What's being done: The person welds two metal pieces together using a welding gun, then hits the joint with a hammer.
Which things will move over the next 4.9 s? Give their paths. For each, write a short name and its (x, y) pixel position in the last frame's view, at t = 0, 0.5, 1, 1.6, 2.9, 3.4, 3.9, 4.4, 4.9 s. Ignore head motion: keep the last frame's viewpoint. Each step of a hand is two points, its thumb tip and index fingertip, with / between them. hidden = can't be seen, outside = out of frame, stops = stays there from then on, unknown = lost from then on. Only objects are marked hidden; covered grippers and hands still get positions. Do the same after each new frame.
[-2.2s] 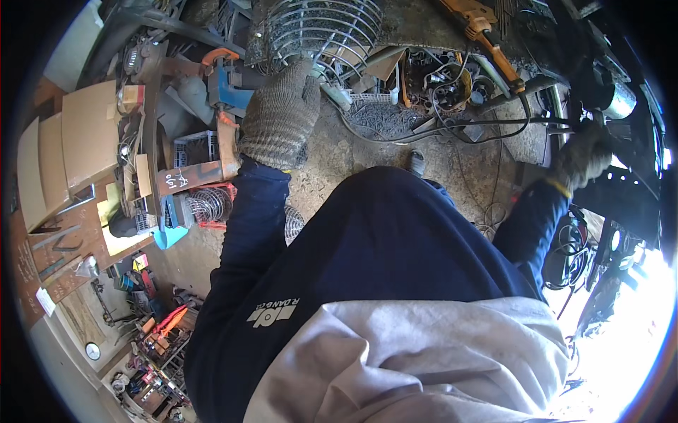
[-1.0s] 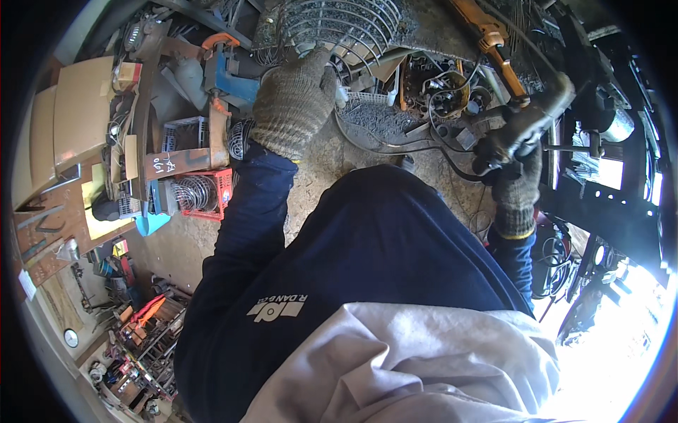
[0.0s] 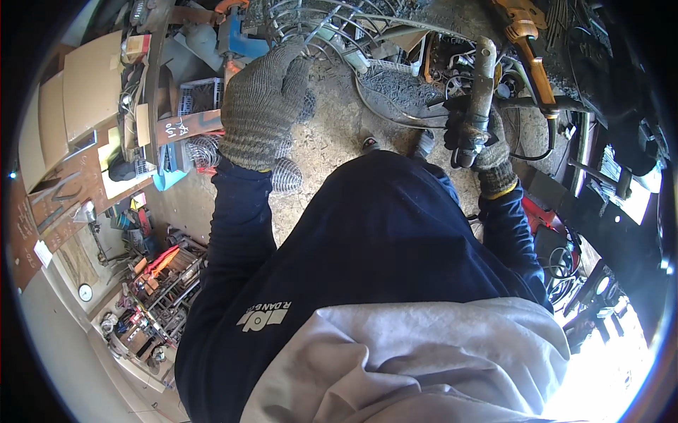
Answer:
welding electrode holder: (479, 100) (474, 98) (473, 98) hidden (465, 98) (465, 98) (476, 103) (467, 104) (463, 101)
left hand: (306, 65)/(301, 45) (303, 66)/(302, 43) (304, 66)/(301, 43) (293, 71)/(287, 52) (279, 81)/(271, 73) (304, 70)/(291, 68) (311, 61)/(303, 44) (312, 65)/(305, 43) (287, 78)/(281, 59)
right hand: (450, 124)/(454, 103) (448, 122)/(452, 101) (449, 117)/(454, 97) (461, 108)/(454, 97) (470, 104)/(455, 97) (463, 107)/(457, 95) (463, 112)/(451, 96) (450, 118)/(454, 101) (455, 118)/(455, 101)

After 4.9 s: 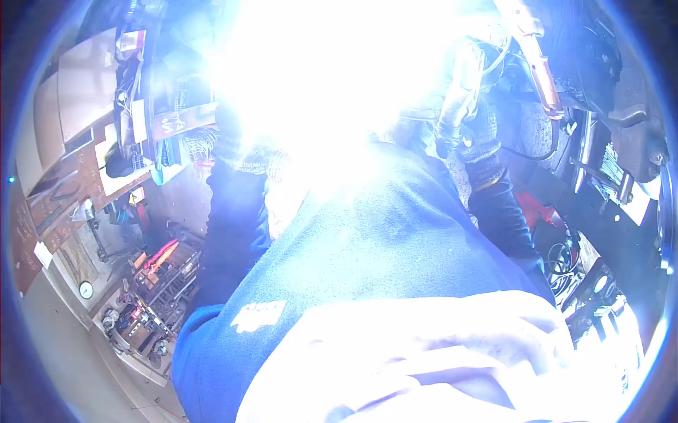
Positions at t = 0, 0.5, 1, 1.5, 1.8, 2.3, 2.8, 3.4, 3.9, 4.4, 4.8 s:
welding electrode holder: (460, 95) (457, 96) (477, 99) (460, 100) (458, 99) (454, 99) (472, 101) (458, 101) (452, 99) (483, 101) (461, 80)
thin metal rod: (313, 27) (313, 28) (313, 28) (317, 28) (317, 28) (318, 30) (318, 31) (323, 28) (322, 29) (321, 30) (297, 47)
left hand: (277, 76)/(271, 57) (278, 79)/(270, 71) (303, 60)/(301, 39) (308, 61)/(301, 39) (306, 63)/(301, 42) (278, 81)/(268, 66) (307, 64)/(305, 45) (312, 63)/(307, 41) (280, 68)/(271, 52) (311, 62)/(309, 38) (267, 100)/(272, 72)
right hand: (452, 113)/(452, 95) (442, 120)/(452, 90) (460, 107)/(456, 91) (444, 111)/(451, 91) (440, 114)/(447, 96) (439, 119)/(451, 97) (451, 110)/(454, 94) (443, 114)/(447, 100) (438, 114)/(447, 96) (461, 109)/(470, 88) (442, 113)/(455, 78)

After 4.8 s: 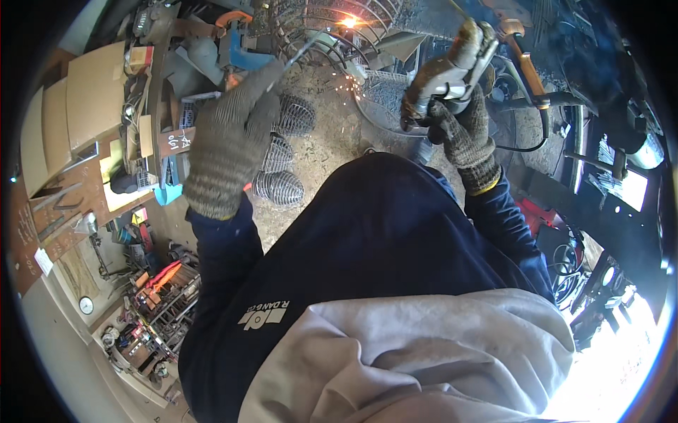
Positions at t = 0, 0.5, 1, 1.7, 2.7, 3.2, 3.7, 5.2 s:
welding electrode holder: (447, 76) (215, 127) (217, 158) (227, 148) (223, 135) (228, 141) (223, 141) (240, 133)
thin metal rod: (302, 50) (274, 60) (256, 98) (273, 101) (273, 89) (275, 95) (269, 94) (302, 81)
metal chipping hammer: hidden (399, 43) (400, 41) (399, 39) (400, 39) (383, 45) (398, 42) (400, 44)
left hand: (275, 95)/(280, 71) (310, 151)/(309, 139) (293, 158)/(278, 132) (302, 156)/(288, 133) (296, 147)/(283, 118) (297, 154)/(287, 127) (293, 151)/(283, 122) (329, 157)/(314, 126)
right hand: (433, 107)/(443, 76) (250, 167)/(240, 110) (404, 46)/(378, 52) (380, 48)/(362, 44) (391, 54)/(373, 49) (367, 63)/(363, 54) (388, 53)/(369, 54) (345, 139)/(339, 114)

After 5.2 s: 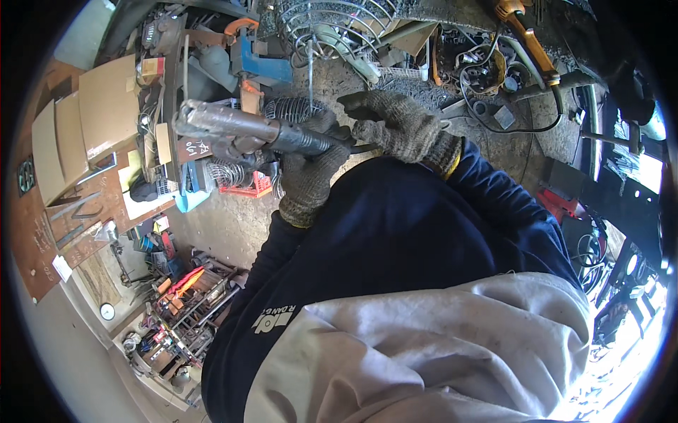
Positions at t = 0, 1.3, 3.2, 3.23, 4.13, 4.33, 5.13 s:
welding electrode holder: (252, 130) (241, 140) (242, 126) (242, 127) (483, 36) (531, 51) (492, 114)
thin metal rod: (310, 76) (299, 90) (299, 81) (299, 81) (398, 50) (350, 60) (323, 41)
left hand: (342, 150)/(325, 119) (325, 160)/(315, 130) (324, 153)/(313, 125) (325, 153)/(313, 125) (400, 116)/(403, 85) (352, 118)/(351, 85) (312, 90)/(312, 54)
right hand: (357, 130)/(350, 107) (377, 47)/(388, 37) (383, 45)/(389, 38) (382, 45)/(390, 38) (454, 85)/(458, 55) (503, 86)/(516, 62) (464, 139)/(480, 113)

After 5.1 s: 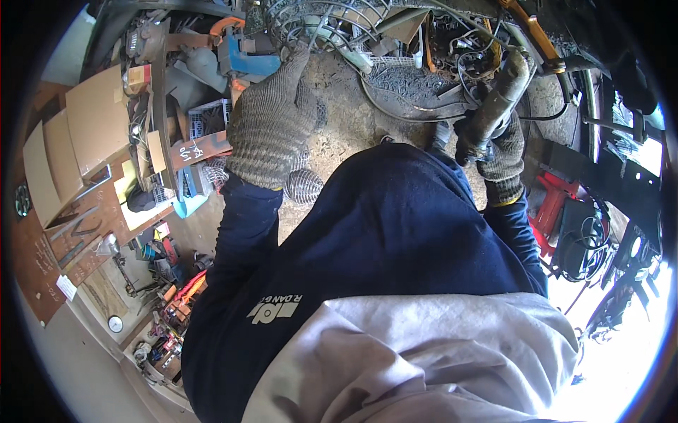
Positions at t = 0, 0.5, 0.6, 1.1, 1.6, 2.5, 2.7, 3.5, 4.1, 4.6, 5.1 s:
welding electrode holder: (496, 104) (496, 108) (489, 108) (473, 91) (465, 89) (461, 88) (460, 86) (465, 90) (461, 87) (459, 89) (466, 90)
thin metal rod: (316, 33) (323, 30) (323, 29) (324, 30) (324, 31) hidden hidden (328, 32) hidden hidden (330, 33)
left hand: (307, 86)/(305, 48) (318, 79)/(315, 48) (317, 74)/(313, 47) (321, 72)/(314, 47) (320, 73)/(314, 49) (315, 80)/(302, 67) (316, 83)/(309, 67) (326, 72)/(317, 49) (325, 74)/(311, 59) (323, 75)/(313, 60) (324, 74)/(320, 47)
right hand: (469, 130)/(483, 103) (468, 124)/(475, 99) (462, 122)/(470, 95) (465, 101)/(462, 83) (454, 101)/(454, 82) (452, 101)/(452, 86) (449, 100)/(450, 88) (454, 96)/(454, 81) (456, 98)/(452, 87) (443, 105)/(450, 87) (457, 93)/(453, 81)

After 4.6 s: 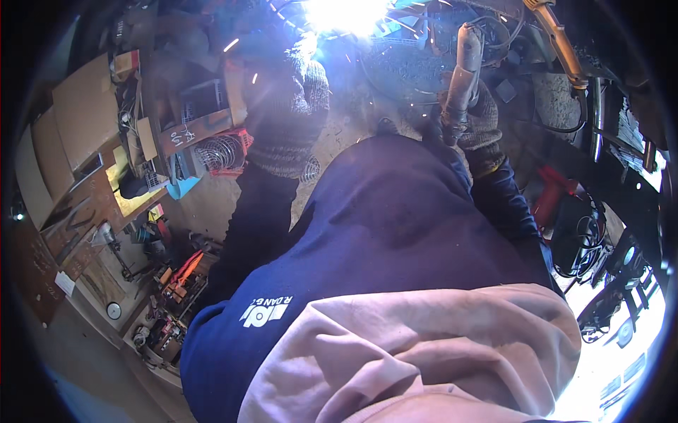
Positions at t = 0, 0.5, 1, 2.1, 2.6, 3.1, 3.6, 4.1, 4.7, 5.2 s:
welding electrode holder: (463, 82) (470, 84) (465, 85) (469, 86) (462, 85) (455, 81) (468, 84) (462, 85) (472, 84) (481, 84)
left hand: (313, 69)/(303, 52) (315, 67)/(311, 38) (320, 65)/(315, 39) (321, 66)/(317, 37) (325, 66)/(318, 38) (328, 73)/(304, 50) (324, 67)/(319, 40) (328, 64)/(321, 37) (332, 84)/(325, 57) (311, 63)/(313, 41)
right hand: (444, 99)/(453, 79) (461, 88)/(456, 73) (448, 96)/(453, 78) (463, 90)/(456, 76) (442, 100)/(453, 79) (437, 99)/(453, 82) (471, 90)/(461, 75) (443, 102)/(456, 84) (453, 97)/(450, 82) (468, 91)/(466, 70)

